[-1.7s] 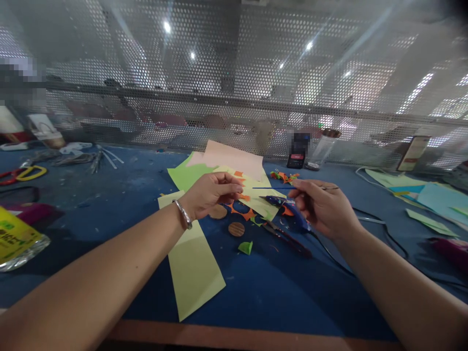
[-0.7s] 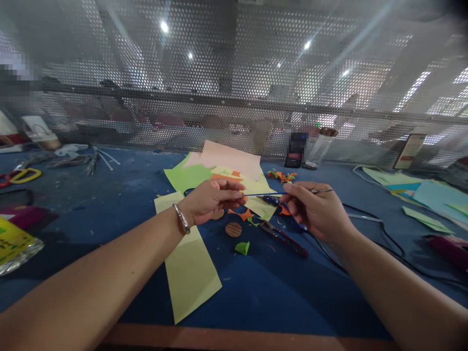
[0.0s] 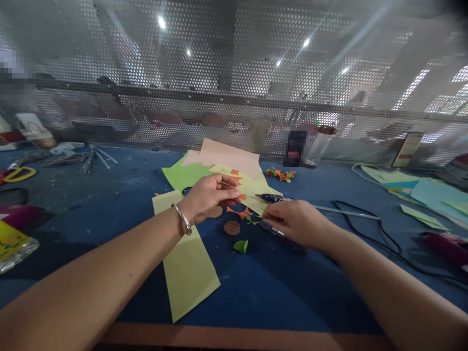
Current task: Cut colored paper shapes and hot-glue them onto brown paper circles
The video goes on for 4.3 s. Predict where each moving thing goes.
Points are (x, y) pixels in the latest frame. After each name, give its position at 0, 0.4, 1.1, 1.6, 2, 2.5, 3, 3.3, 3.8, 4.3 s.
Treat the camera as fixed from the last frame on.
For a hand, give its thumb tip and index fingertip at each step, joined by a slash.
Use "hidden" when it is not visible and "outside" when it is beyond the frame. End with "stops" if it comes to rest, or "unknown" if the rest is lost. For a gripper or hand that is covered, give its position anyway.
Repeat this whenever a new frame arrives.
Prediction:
thin blue stick tool: (269, 228) (262, 238) stops
green paper flower: (241, 246) (241, 246) (241, 246) (241, 246) (241, 246) (241, 246) (241, 246) (241, 246) (258, 225) (261, 204)
small curled yellow paper strip: (239, 192) (248, 201) (255, 208) (256, 207) (255, 207) (245, 199) (242, 207) (242, 210) (242, 218) (243, 227)
thin orange paper stem: (230, 185) hidden hidden hidden hidden (235, 192) (235, 201) (238, 202) (244, 205) (251, 208)
left hand: (241, 194)/(237, 187) (252, 202)/(244, 198) (261, 212)/(253, 207) (258, 210)/(253, 204) (258, 216)/(253, 206) (248, 201)/(246, 194) (241, 216)/(246, 208) (248, 214)/(243, 216) (261, 227)/(258, 221) (260, 201)/(256, 204)
right hand: (266, 221)/(266, 225) (264, 211)/(259, 213) (260, 213)/(256, 215) (261, 209)/(256, 209) (262, 209)/(256, 209) (263, 213)/(261, 216) (267, 214)/(266, 218) (267, 214)/(266, 218) (266, 213)/(264, 217) (265, 206)/(262, 210)

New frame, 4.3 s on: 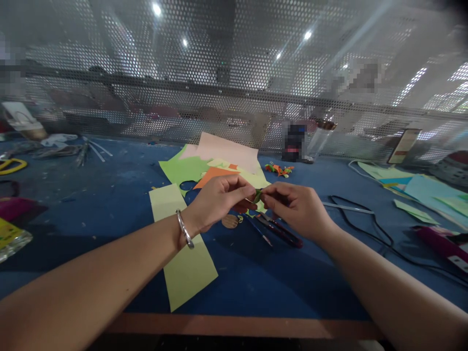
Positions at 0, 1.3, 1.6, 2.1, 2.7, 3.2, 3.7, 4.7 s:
thin orange paper stem: (248, 200) (241, 190) (242, 193) hidden hidden hidden hidden (244, 193)
left hand: (257, 193)/(253, 196) (255, 199)/(255, 188) (252, 202)/(257, 187) (253, 196)/(257, 188) (253, 196)/(257, 194) (250, 196)/(257, 194) (247, 200)/(263, 192) (251, 205)/(257, 192)
right hand: (263, 198)/(260, 202) (260, 200)/(251, 194) (263, 203)/(251, 194) (264, 203)/(253, 197) (266, 206)/(255, 202) stops

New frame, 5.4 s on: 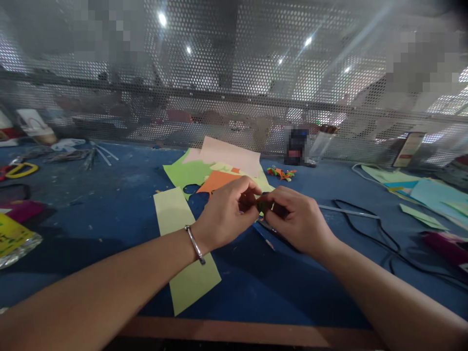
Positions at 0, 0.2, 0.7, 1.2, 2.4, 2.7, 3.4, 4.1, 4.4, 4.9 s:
green paper flower: (262, 206) (261, 206) (255, 208) (250, 222) (261, 204) stops
left hand: (254, 209)/(261, 199) (254, 210)/(261, 203) (256, 201)/(253, 193) (254, 217)/(254, 210) (261, 198)/(255, 192) (260, 202)/(260, 203) (260, 201)/(260, 202) (258, 201)/(259, 199) (259, 202)/(260, 197) (254, 201)/(260, 195)
right hand: (270, 212)/(258, 209) (269, 212)/(260, 211) (265, 212)/(258, 212) (259, 225)/(250, 219) (265, 208)/(262, 205) stops

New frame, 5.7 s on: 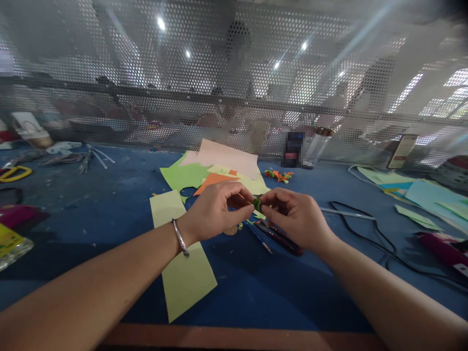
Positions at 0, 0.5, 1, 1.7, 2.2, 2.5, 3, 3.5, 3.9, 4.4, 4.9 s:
green paper flower: (257, 203) (256, 204) (255, 205) (256, 209) (257, 209) (258, 206) (256, 209) (254, 212) (252, 215) (236, 188) (228, 183)
left hand: (254, 210)/(254, 205) (250, 207)/(252, 207) (250, 208)/(253, 207) (251, 213)/(253, 213) (248, 212)/(254, 214) (251, 208)/(255, 212) (248, 211)/(254, 215) (248, 212)/(251, 216) (246, 216)/(249, 220) (230, 189)/(232, 189) (225, 186)/(224, 183)
right hand: (261, 209)/(259, 208) (260, 211)/(258, 208) (260, 211)/(257, 209) (263, 214)/(257, 213) (263, 213)/(258, 214) (265, 211)/(259, 212) (261, 213)/(257, 217) (261, 214)/(257, 219) (257, 216)/(255, 222) (281, 203)/(289, 210) (283, 215)/(296, 215)

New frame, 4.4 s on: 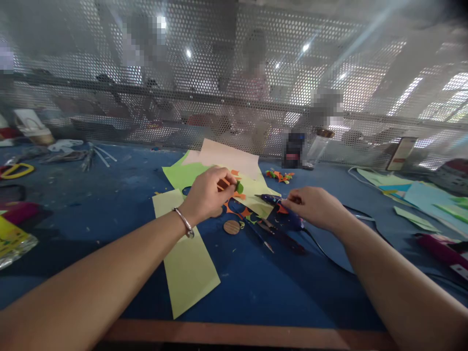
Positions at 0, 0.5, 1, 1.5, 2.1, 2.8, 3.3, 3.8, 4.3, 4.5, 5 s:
green paper flower: (239, 187) (232, 182) (228, 178) (242, 182) stops
blue hot glue gun: (284, 206) (283, 204) (314, 170) (331, 156) (299, 174) (293, 182) stops
thin orange paper stem: (226, 182) (219, 179) (216, 176) hidden hidden hidden hidden hidden hidden hidden hidden
left hand: (233, 188)/(236, 188) (228, 185)/(227, 182) (228, 182)/(223, 178) (242, 188)/(232, 183) (243, 187)/(234, 183) stops
right hand: (283, 202)/(291, 209) (285, 215)/(297, 214) (309, 173)/(310, 176) (326, 164)/(313, 168) (288, 189)/(285, 196) (277, 196)/(282, 207) (277, 195)/(287, 209) stops

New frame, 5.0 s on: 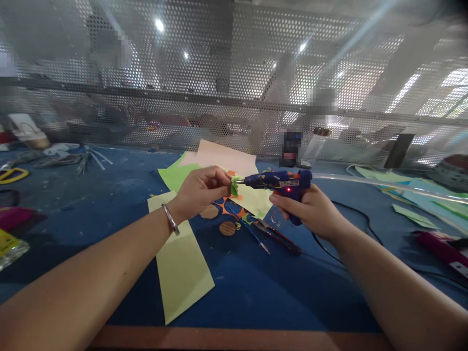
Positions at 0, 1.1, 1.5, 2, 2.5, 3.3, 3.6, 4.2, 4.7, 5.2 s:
blue hot glue gun: (285, 183) (291, 197) (293, 201) stops
thin orange paper stem: hidden (218, 177) (220, 180) (221, 182) (221, 182) (221, 183) (221, 183) (222, 183) (222, 185) (223, 187)

